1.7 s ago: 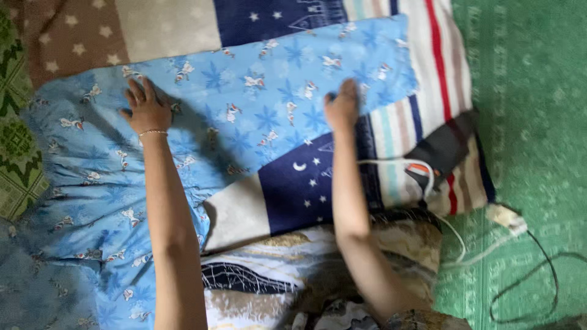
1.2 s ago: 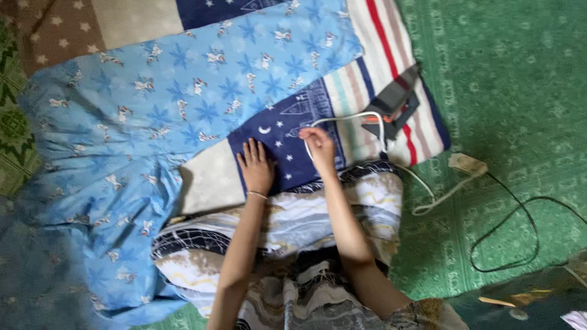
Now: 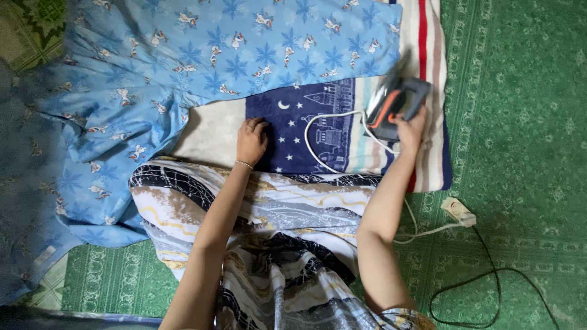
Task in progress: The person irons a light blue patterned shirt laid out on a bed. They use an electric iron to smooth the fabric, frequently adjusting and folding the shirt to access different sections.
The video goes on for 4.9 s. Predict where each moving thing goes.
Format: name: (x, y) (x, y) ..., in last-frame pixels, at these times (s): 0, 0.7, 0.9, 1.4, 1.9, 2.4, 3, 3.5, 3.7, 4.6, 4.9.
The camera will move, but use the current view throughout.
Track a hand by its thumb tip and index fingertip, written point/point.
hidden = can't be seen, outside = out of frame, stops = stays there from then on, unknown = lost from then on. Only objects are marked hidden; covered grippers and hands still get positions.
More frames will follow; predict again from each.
gray electric iron with white cord: (396, 103) (198, 83) (164, 75) (222, 82) (142, 57) (215, 80) (138, 52) (221, 88) (229, 87) (211, 96) (228, 92)
light blue snowman-print garment: (174, 73) (176, 80) (173, 84) (171, 83) (169, 89) (170, 87) (167, 86) (169, 85) (168, 82) (175, 82) (178, 80)
left hand: (263, 135)/(265, 123) (180, 140)/(182, 144) (177, 140)/(179, 144) (183, 135)/(188, 127) (188, 135)/(190, 137) (191, 134)/(186, 136) (151, 125)/(134, 118) (138, 135)/(138, 133) (177, 139)/(173, 132) (188, 150)/(195, 139) (183, 139)/(178, 142)
right hand: (395, 116)/(410, 101) (210, 83)/(202, 64) (179, 79)/(173, 57) (235, 86)/(231, 66) (157, 61)/(153, 36) (225, 83)/(225, 59) (152, 55)/(148, 28) (232, 91)/(232, 68) (241, 91)/(240, 72) (225, 98)/(225, 73) (238, 90)/(237, 61)

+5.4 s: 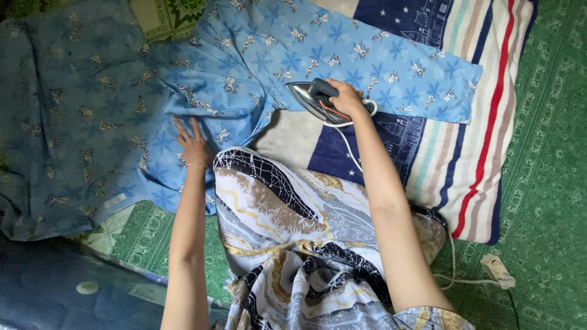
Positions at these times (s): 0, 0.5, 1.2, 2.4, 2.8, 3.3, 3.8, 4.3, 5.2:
gray electric iron with white cord: (323, 100) (323, 99) (323, 99) (273, 109) (279, 123) (274, 125) (278, 129) (275, 127) (280, 125)
left hand: (208, 145)/(191, 117) (196, 117)/(199, 112) (228, 115)/(222, 113) (235, 120)/(219, 103) (231, 101)/(229, 87) (225, 95)/(218, 82) (230, 109)/(229, 108) (223, 111)/(228, 107) (223, 111)/(227, 107)
right hand: (330, 101)/(327, 80) (259, 146)/(250, 143) (301, 125)/(298, 117) (270, 111)/(281, 103) (280, 127)/(288, 110) (273, 132)/(283, 118) (277, 134)/(287, 120) (273, 128)/(282, 108) (276, 124)/(287, 108)

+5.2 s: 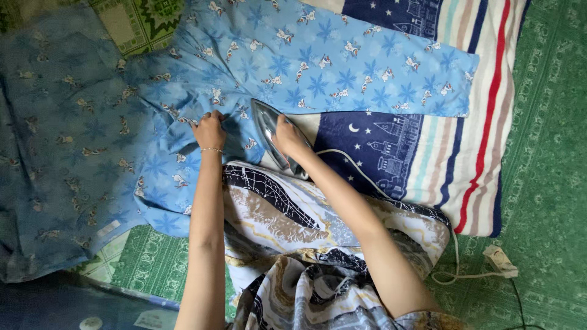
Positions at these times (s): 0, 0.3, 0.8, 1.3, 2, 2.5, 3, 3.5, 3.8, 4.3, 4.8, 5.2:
gray electric iron with white cord: (278, 136) (265, 126) (276, 148) (308, 139) (393, 114) (317, 102) (359, 94) (282, 63) (256, 47) (336, 68) (278, 31) (324, 46)
light blue snowman-print garment: (244, 88) (245, 88) (245, 89) (249, 91) (255, 87) (259, 88) (251, 82) stops
left hand: (216, 124)/(220, 120) (216, 126)/(220, 119) (219, 117)/(217, 104) (262, 139)/(248, 110) (287, 113)/(289, 109) (245, 99)/(243, 94) (262, 76)/(247, 58) (237, 74)/(217, 60) (229, 54)/(210, 39) (281, 85)/(264, 56) (273, 77)/(248, 45) (269, 80)/(249, 46)
right hand: (273, 135)/(284, 117) (268, 127)/(275, 106) (279, 153)/(280, 132) (310, 139)/(317, 121) (400, 118)/(403, 107) (308, 109)/(314, 96) (354, 86)/(371, 82) (275, 56)/(290, 50) (248, 38)/(267, 28) (333, 58)/(351, 59) (271, 19)/(288, 15) (321, 37)/(339, 36)

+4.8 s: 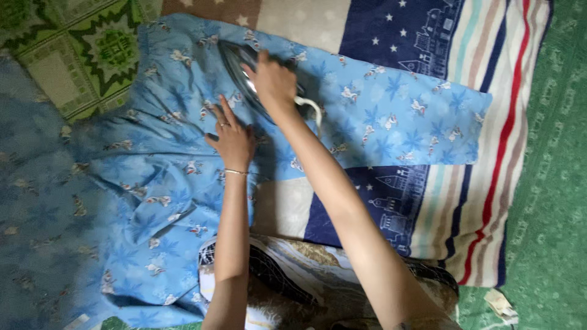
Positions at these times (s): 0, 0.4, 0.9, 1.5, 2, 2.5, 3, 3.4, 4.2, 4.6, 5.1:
gray electric iron with white cord: (255, 78) (312, 94) (357, 116) (296, 80) (371, 121) (371, 86) (397, 116) (405, 92) (450, 123) (464, 128) (452, 152)
left hand: (252, 129)/(219, 99) (248, 131)/(221, 99) (246, 127)/(217, 97) (250, 127)/(220, 95) (281, 135)/(267, 112) (280, 135)/(267, 111) (281, 133)/(268, 108) (298, 145)/(295, 117) (353, 146)/(350, 123) stops
right hand: (245, 67)/(267, 59) (308, 85)/(330, 81) (359, 104)/(374, 102) (295, 66)/(316, 64) (374, 107)/(392, 112) (378, 69)/(394, 77) (405, 104)/(420, 114) (416, 78)/(430, 85) (459, 111)/(468, 122) (477, 114)/(486, 125) (463, 140)/(472, 148)

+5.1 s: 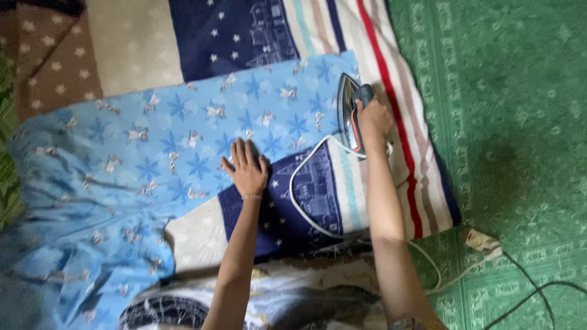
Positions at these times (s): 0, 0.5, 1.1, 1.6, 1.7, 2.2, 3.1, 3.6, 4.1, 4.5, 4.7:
gray electric iron with white cord: (356, 114) (287, 124) (270, 135) (205, 160) (182, 168) (119, 168) (147, 200) (147, 190) (225, 156) (145, 184) (119, 185)
left hand: (260, 155)/(245, 139) (237, 178)/(217, 165) (187, 206)/(161, 203) (172, 211)/(155, 212) (171, 213)/(153, 214) (169, 213)/(152, 213) (143, 233)/(120, 242) (153, 233)/(133, 234) (186, 208)/(162, 200) (167, 216)/(142, 217) (166, 215)/(143, 216)
right hand: (356, 100)/(372, 101) (280, 116)/(293, 112) (259, 131)/(275, 123) (196, 158)/(208, 144) (169, 165)/(180, 148) (106, 164)/(116, 147) (134, 202)/(139, 184) (134, 190)/(143, 172) (216, 151)/(233, 140) (133, 188)/(141, 169) (107, 184)/(112, 169)

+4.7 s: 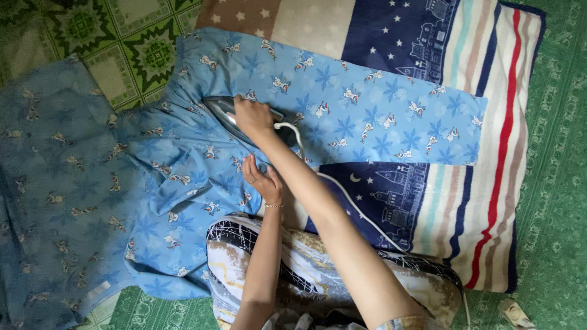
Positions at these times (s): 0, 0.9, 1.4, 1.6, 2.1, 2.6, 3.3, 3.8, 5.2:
gray electric iron with white cord: (240, 119) (306, 125) (285, 93) (309, 114) (398, 144) (371, 130) (362, 105) (355, 109) (397, 137)
left hand: (269, 166)/(251, 157) (284, 164)/(269, 150) (288, 164)/(273, 150) (288, 164)/(274, 150) (287, 166)/(273, 152) (286, 164)/(271, 151) (283, 165)/(268, 152) (285, 164)/(269, 150) (287, 164)/(273, 151)
right hand: (233, 114)/(242, 102) (301, 115)/(319, 110) (279, 81)/(293, 78) (304, 106)/(320, 102) (400, 135)/(415, 136) (373, 121)/(383, 124) (363, 92)/(377, 94) (349, 101)/(366, 92) (399, 127)/(412, 128)

